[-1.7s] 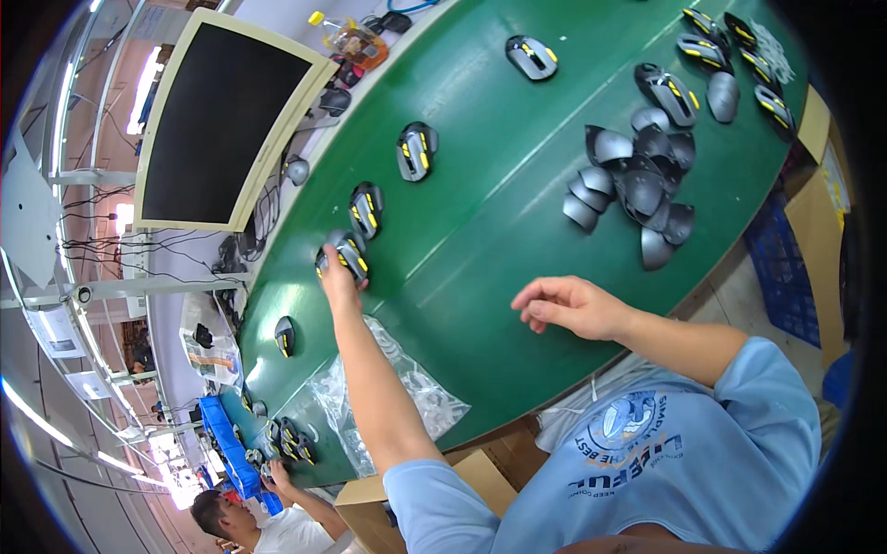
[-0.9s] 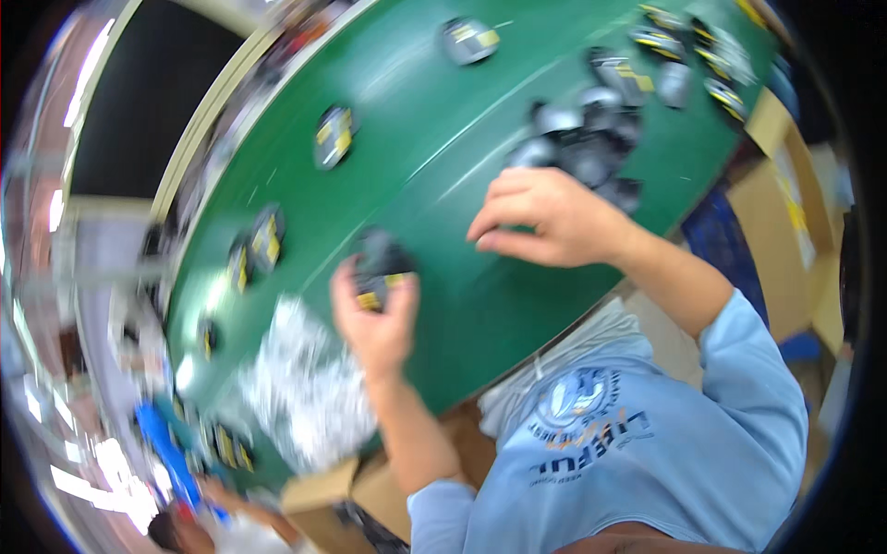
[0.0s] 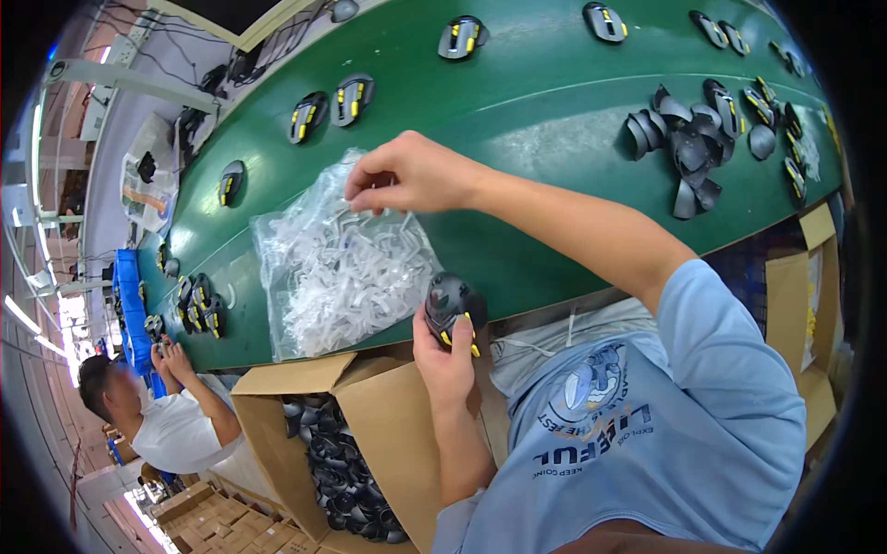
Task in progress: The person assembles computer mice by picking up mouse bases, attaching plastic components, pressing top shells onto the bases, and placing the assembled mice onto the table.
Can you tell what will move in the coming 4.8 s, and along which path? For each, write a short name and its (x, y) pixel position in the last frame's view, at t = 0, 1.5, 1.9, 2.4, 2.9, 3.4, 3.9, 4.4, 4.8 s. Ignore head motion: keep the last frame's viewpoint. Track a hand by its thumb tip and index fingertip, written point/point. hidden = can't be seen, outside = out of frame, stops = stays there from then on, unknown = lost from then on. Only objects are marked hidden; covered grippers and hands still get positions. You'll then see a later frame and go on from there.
black and yellow computer mouse: (452, 310) (536, 262) (534, 259) (558, 251) (563, 232) (553, 214) (545, 242) (578, 266) (581, 306)
gray curved mouse shell: hidden hidden hidden hidden hidden (687, 103) (563, 224) (584, 246) (601, 291)
white V-shaped plastic strip: hidden (535, 246) (538, 255) (552, 266) (559, 239) (549, 232) hidden hidden hidden
left hand: (470, 318)/(437, 297) (511, 238)/(523, 234) (520, 242)/(517, 238) (545, 251)/(521, 233) (576, 236)/(538, 206) (583, 232)/(538, 193) (552, 232)/(536, 216) (558, 249)/(565, 236) (537, 222)/(591, 257)
right hand: (366, 206)/(360, 198) (563, 253)/(566, 243) (559, 257)/(560, 245) (571, 262)/(552, 242) (673, 188)/(679, 161) (707, 129)/(699, 112) (586, 228)/(580, 244) (603, 281)/(597, 226) (622, 325)/(584, 279)

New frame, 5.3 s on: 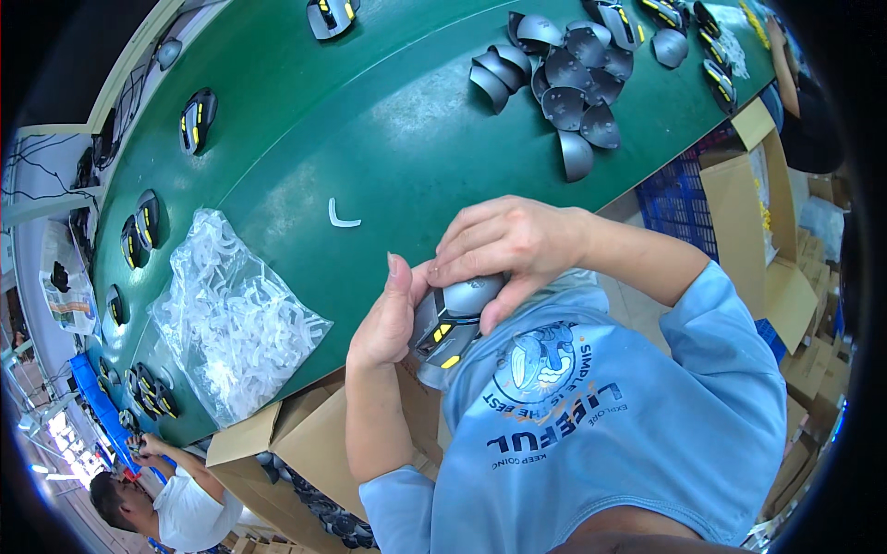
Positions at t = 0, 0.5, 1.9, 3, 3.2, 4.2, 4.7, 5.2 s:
black and yellow computer mouse: (450, 321) (449, 307) (459, 312) (457, 283) (438, 294) (434, 237) (416, 237) (436, 268)
gray curved mouse shell: (470, 292) (476, 281) (481, 289) (453, 266) (440, 278) (451, 221) (433, 221) (452, 255)
left hand: (377, 249)/(465, 255) (386, 237)/(454, 251) (430, 294)/(447, 261) (494, 278)/(465, 242) (485, 283)/(457, 244) (484, 236)/(423, 213) (465, 232)/(408, 233) (414, 226)/(415, 256)
right hand: (491, 326)/(445, 277) (497, 313)/(452, 263) (508, 316)/(462, 264) (473, 168)/(476, 235) (433, 208)/(460, 241) (518, 121)/(464, 158) (467, 159)/(438, 167) (487, 267)/(448, 230)

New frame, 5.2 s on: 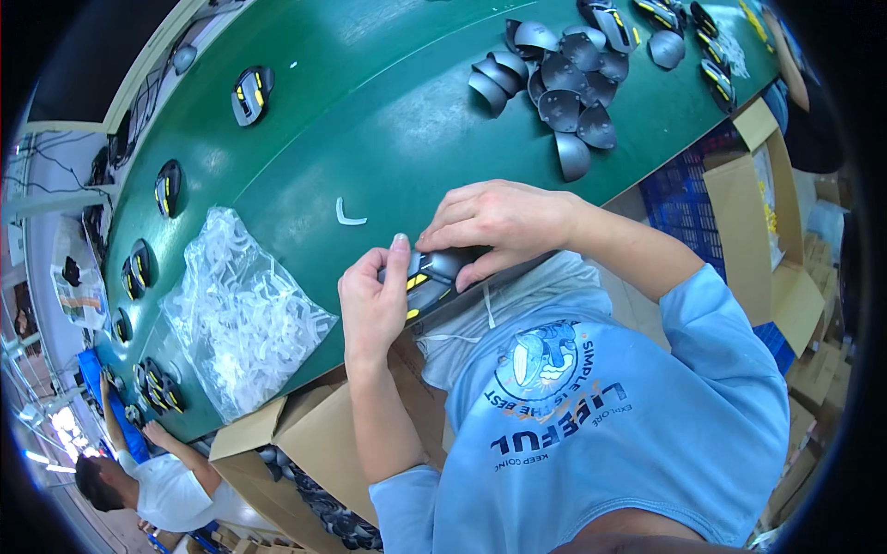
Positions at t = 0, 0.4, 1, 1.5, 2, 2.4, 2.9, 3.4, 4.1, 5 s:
black and yellow computer mouse: (427, 277) (416, 263) (450, 257) (487, 221) (489, 209) (478, 203) (435, 161) (271, 74) stops
black and yellow computer mouse: (251, 96) (251, 96) (251, 96) (251, 96) (251, 96) (251, 96) (251, 96) (290, 142) (357, 218) (429, 256)
gray curved mouse shell: (443, 265) (431, 253) (469, 247) (509, 210) (508, 199) (481, 181) (434, 138) (281, 56) stops
white V-shaped plastic strip: (344, 219) (344, 219) (344, 219) (344, 219) (344, 219) (344, 219) (344, 219) (344, 219) (367, 224) (417, 248)
left hand: (401, 241)/(403, 270) (435, 277)/(390, 240) (444, 278)/(417, 247) (489, 251)/(435, 218) (482, 239)/(428, 225) (422, 214)/(425, 212) (382, 196)/(394, 183) (224, 84)/(191, 130) (398, 234)/(354, 221) (408, 247)/(409, 242)
right hand: (469, 287)/(431, 250) (458, 268)/(425, 231) (440, 220)/(427, 227) (470, 157)/(470, 210) (492, 263)/(481, 206) (483, 251)/(453, 184) (464, 167)/(437, 169) (411, 230)/(412, 217) (399, 210)/(402, 187) (449, 242)/(449, 221)

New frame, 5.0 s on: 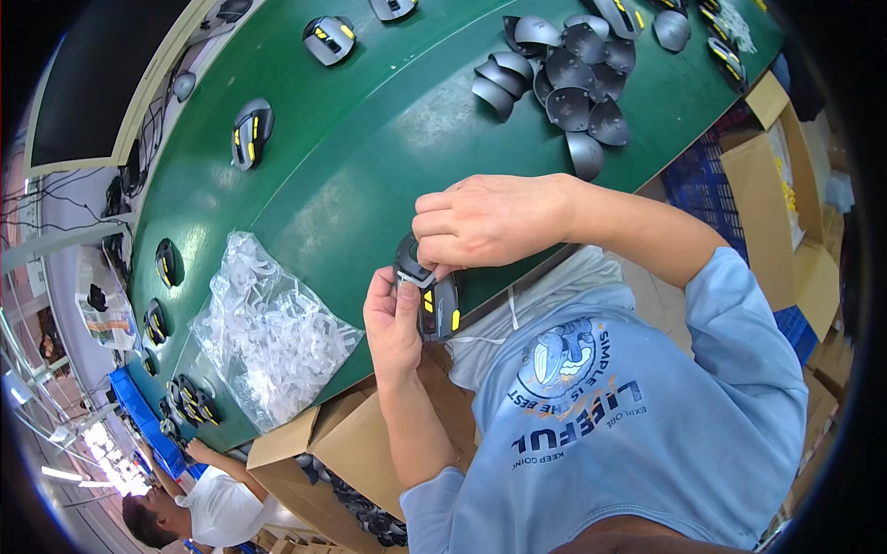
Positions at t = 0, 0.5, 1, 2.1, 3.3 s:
black and yellow computer mouse: (430, 288) (424, 286) (396, 348) (402, 224) (485, 267)
gray curved mouse shell: (585, 155) (585, 155) (585, 155) (573, 96) (477, 244)
white V-shaped plastic strip: (417, 281) (422, 299) (409, 347) (393, 233) hidden
left hand: (409, 279)/(413, 269) (394, 292)/(396, 278) (402, 354)/(384, 330) (426, 225)/(366, 211) (489, 272)/(460, 220)
right hand: (450, 273)/(448, 251) (435, 288)/(418, 255) (406, 318)/(390, 303) (594, 130)/(582, 114) (498, 249)/(459, 224)

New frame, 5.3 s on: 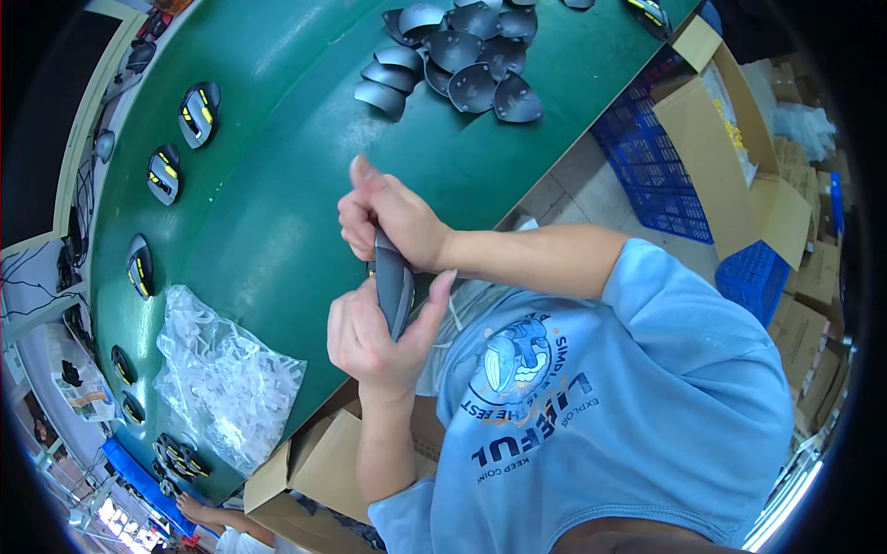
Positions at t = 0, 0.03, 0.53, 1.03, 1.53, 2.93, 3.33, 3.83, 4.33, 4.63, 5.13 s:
black and yellow computer mouse: (392, 284) (393, 282) (341, 288) (367, 260) (343, 269) (340, 269) (319, 235) (221, 120) (178, 163) stops
black and yellow computer mouse: (198, 114) (198, 114) (198, 114) (198, 114) (198, 114) (198, 114) (198, 114) (198, 114) (108, 230) (325, 390) (323, 392)
gray curved mouse shell: (387, 256) (387, 254) (345, 271) (375, 247) (343, 260) (326, 254) (305, 226) (229, 110) (180, 143) stops
left hand: (443, 272)/(379, 278) (443, 268)/(376, 273) (353, 307)/(311, 284) (399, 263)/(338, 263) (375, 265)/(319, 268) (304, 290)/(330, 248) (296, 265)/(303, 223) (212, 111)/(191, 135) (171, 195)/(156, 203) (360, 380)/(316, 345) (351, 373)/(312, 361)
right hand: (354, 164)/(380, 241) (359, 156)/(379, 235) (341, 259)/(348, 257) (403, 293)/(371, 239) (369, 293)/(345, 243) (350, 261)/(336, 262) (333, 217)/(319, 235) (365, 207)/(337, 196) (343, 260)/(343, 257) (226, 328)/(226, 324) (200, 334)/(198, 325)

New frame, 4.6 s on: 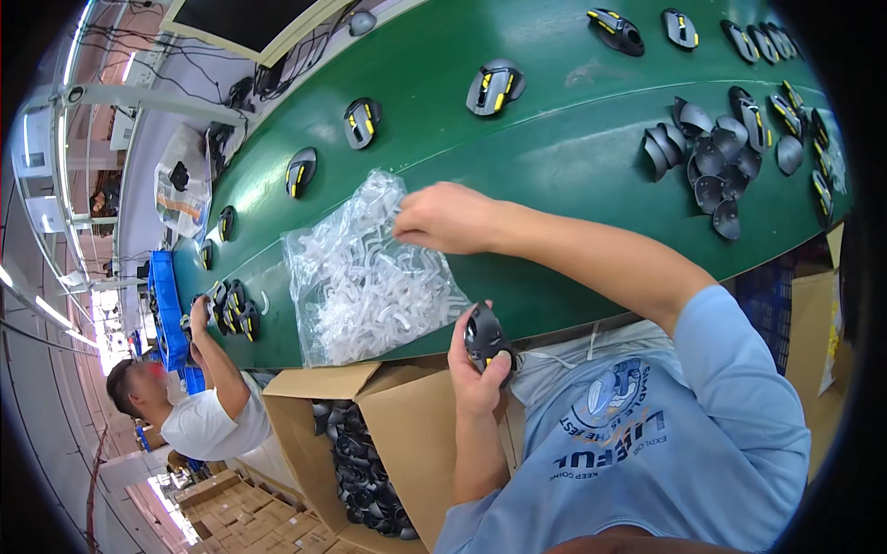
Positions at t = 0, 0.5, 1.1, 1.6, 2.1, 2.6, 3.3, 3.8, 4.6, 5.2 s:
black and yellow computer mouse: (488, 341) (471, 342) (557, 273) (552, 297) (556, 310) (568, 301) (507, 324) (445, 347) (518, 269) (579, 255)
white V-shaped plastic strip: hidden hidden (544, 261) (531, 288) (538, 296) (558, 321) (511, 344) hidden hidden hidden
left hand: (505, 353)/(479, 304) (490, 344)/(455, 315) (543, 279)/(539, 263) (522, 295)/(526, 264) (514, 286)/(548, 262) (535, 310)/(535, 282) (490, 341)/(490, 303) (427, 353)/(442, 316) (474, 260)/(489, 241) (536, 249)/(535, 229)
right hand: (410, 239)/(408, 236) (380, 227)/(381, 219) (554, 259)/(557, 246) (546, 300)/(549, 281) (569, 308)/(546, 299) (572, 316)/(553, 271) (517, 322)/(508, 303) (400, 210)/(406, 202) (560, 205)/(557, 190) (723, 236)/(727, 217)

